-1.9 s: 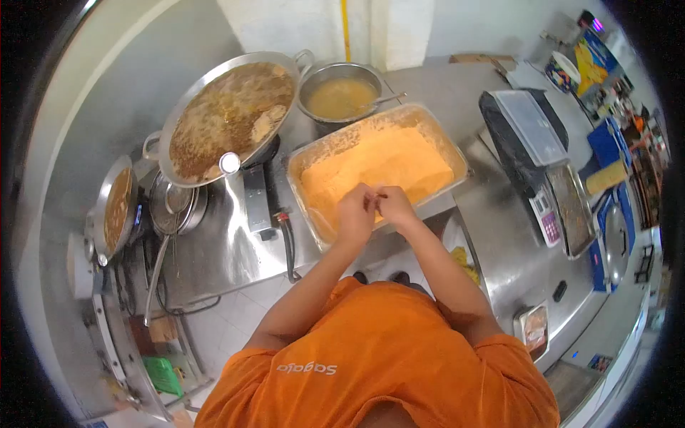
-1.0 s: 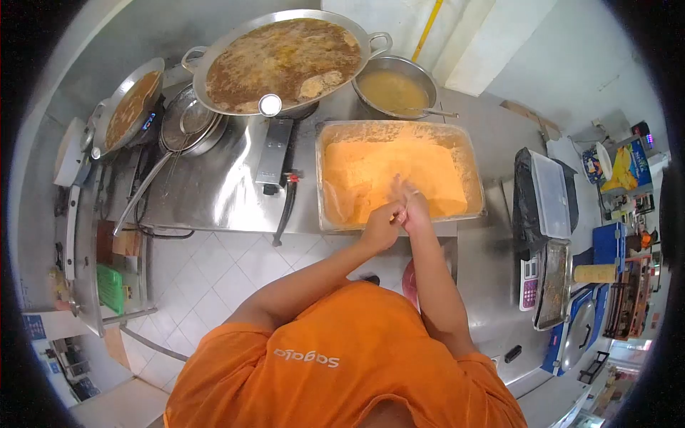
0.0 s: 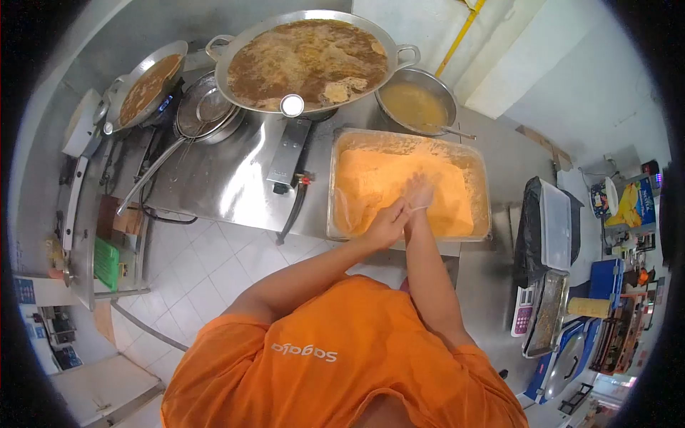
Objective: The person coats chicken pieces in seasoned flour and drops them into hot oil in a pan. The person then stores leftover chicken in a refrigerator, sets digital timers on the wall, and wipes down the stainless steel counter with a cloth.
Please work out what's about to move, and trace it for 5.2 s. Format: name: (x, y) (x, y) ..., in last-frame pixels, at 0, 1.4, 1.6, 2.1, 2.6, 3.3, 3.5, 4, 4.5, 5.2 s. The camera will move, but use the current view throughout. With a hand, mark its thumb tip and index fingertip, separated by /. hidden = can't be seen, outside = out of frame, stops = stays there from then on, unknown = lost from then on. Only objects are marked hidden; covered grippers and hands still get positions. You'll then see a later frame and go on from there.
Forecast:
left hand: (409, 218)/(406, 216) (408, 196)/(404, 201) (418, 213)/(415, 219) (333, 238)/(336, 236) (282, 251)/(282, 248) (244, 256)/(243, 252) (239, 261)/(236, 253) (296, 258)/(297, 251) (450, 346)/(452, 344) (490, 392)/(487, 393)
right hand: (433, 177)/(424, 168) (461, 171)/(430, 153) (474, 172)/(441, 148) (404, 181)/(405, 180) (406, 181)/(402, 179) (408, 169)/(412, 167) (403, 182)/(411, 170) (383, 193)/(405, 181) (482, 382)/(488, 376) (473, 425)/(475, 422)

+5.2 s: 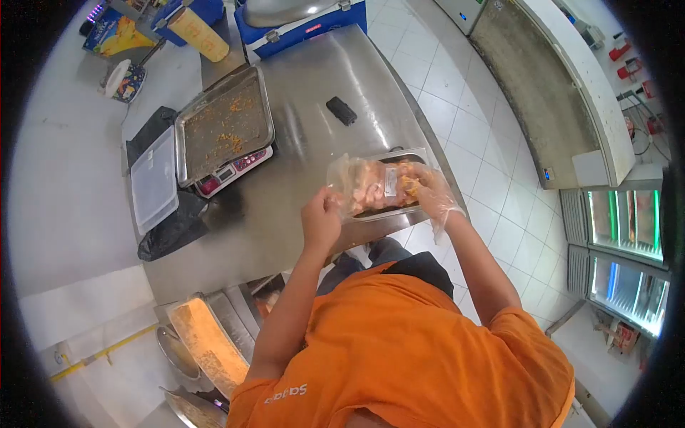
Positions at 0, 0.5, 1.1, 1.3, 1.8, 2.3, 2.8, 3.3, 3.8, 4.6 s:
clear plastic bag of raw chicken: (375, 184) (364, 186) (354, 190) (355, 188) (359, 189) (362, 187) (358, 187) (376, 187) (387, 186) hidden
chicken drumsticks: hidden hidden hidden hidden hidden hidden (375, 162) (447, 159) (443, 162) outside
left hand: (332, 198)/(337, 196) (325, 174)/(328, 178) (317, 175)/(322, 180) (322, 170)/(327, 176) (324, 162)/(330, 174) (324, 163)/(331, 174) (316, 161)/(323, 169) (366, 185)/(359, 164) (369, 192)/(362, 187) (250, 386)/(245, 390)
right hand: (405, 184)/(400, 174) (388, 186)/(379, 177) (367, 183)/(365, 175) (364, 172)/(364, 167) (353, 191)/(351, 183) (364, 180)/(364, 173) (382, 167)/(374, 155) (447, 165)/(444, 152) (448, 166)/(443, 156) (184, 412)/(187, 405)

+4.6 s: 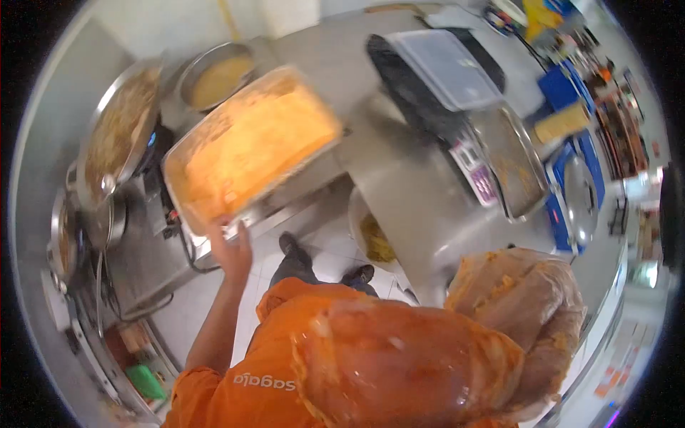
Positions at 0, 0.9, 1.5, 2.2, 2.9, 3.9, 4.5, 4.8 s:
chicken drumsticks: (407, 362) (251, 146) (241, 139) (241, 139) (241, 139) hidden hidden hidden
left hand: (239, 224)/(230, 218) (179, 195)/(172, 194) (205, 172)/(210, 159) (195, 164)/(207, 155) (227, 154)/(244, 161) (231, 148)/(238, 159) (234, 148)/(231, 155) (233, 169)/(236, 172)
right hand: (445, 303)/(434, 287) (257, 137)/(256, 125) (220, 164)/(216, 160) (221, 182)/(219, 183) (301, 166)/(299, 165) (251, 147)/(259, 136) (237, 159)/(242, 144) (240, 166)/(244, 155)

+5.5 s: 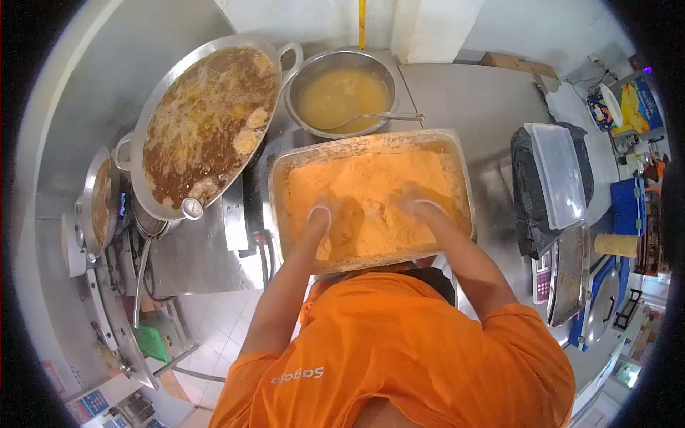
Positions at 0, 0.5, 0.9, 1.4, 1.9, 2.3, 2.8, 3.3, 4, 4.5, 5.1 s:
chicken drumsticks: (372, 210) hidden hidden hidden hidden (324, 244) (332, 239) (340, 234) (357, 227) (370, 222) hidden
left hand: (341, 200)/(334, 201) (341, 220)/(340, 212) (359, 235)/(357, 220) (355, 224)/(347, 220) (341, 214)/(327, 207) (351, 219)/(350, 209) (355, 231)/(350, 222) (346, 206)/(337, 199) (350, 221)/(343, 214) (337, 205)/(329, 198) (347, 223)/(340, 219)
right hand: (389, 199)/(397, 192) (371, 232)/(373, 219) (371, 236)/(365, 214) (361, 222)/(360, 215) (386, 217)/(387, 209) (371, 215)/(372, 212) (362, 231)/(360, 221) (377, 223)/(377, 212) (371, 234)/(372, 227) (385, 224)/(383, 206) (367, 226)/(371, 218)

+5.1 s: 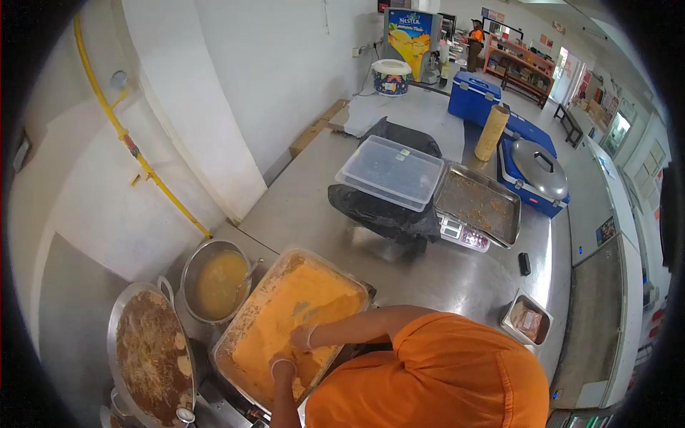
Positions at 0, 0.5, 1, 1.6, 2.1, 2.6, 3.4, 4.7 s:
metal skimmer ladle: (247, 274) (247, 274) (247, 274) (247, 274) (243, 278) (239, 282) (223, 283) (222, 298)
left hand: (294, 358)/(289, 359) (303, 365)/(298, 362) (293, 357)/(285, 347) (289, 355)/(272, 346) (313, 364)/(306, 361) (297, 372)/(293, 371) (291, 371)/(275, 373) (288, 371)/(274, 375)
right hand: (305, 349)/(303, 342) (311, 354)/(311, 347) (300, 324)/(296, 323) (290, 326)/(285, 326) (215, 289)/(208, 290) (235, 280)/(236, 280) (232, 277)/(236, 276) (260, 282)/(255, 279)

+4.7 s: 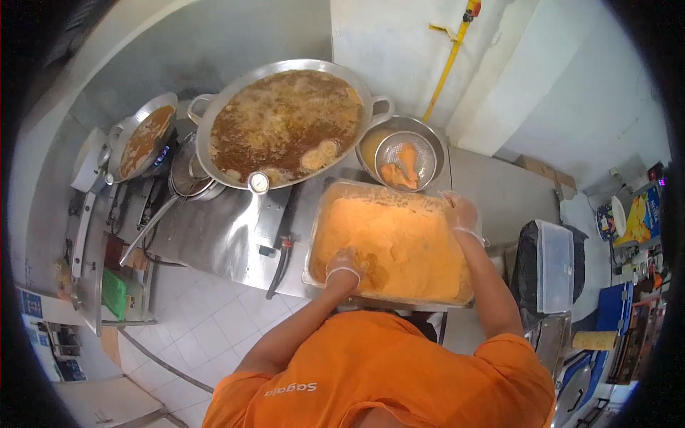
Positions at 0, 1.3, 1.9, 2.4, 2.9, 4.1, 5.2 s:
chicken drumsticks: (401, 168) (397, 239) hidden hidden hidden hidden hidden
metal skimmer ladle: (413, 171) (394, 166) stops
left hand: (365, 265)/(350, 252) (388, 244)/(383, 250) (376, 237)/(367, 241) (375, 223)/(361, 211) (384, 243)/(378, 247) (363, 251)/(355, 239) (377, 279)/(368, 267)
right hand: (446, 202)/(445, 195) (408, 261)/(410, 250) (411, 250)/(409, 236) (400, 235)/(412, 220) (394, 257)/(405, 241) (399, 240)/(402, 234) (404, 287)/(405, 277)

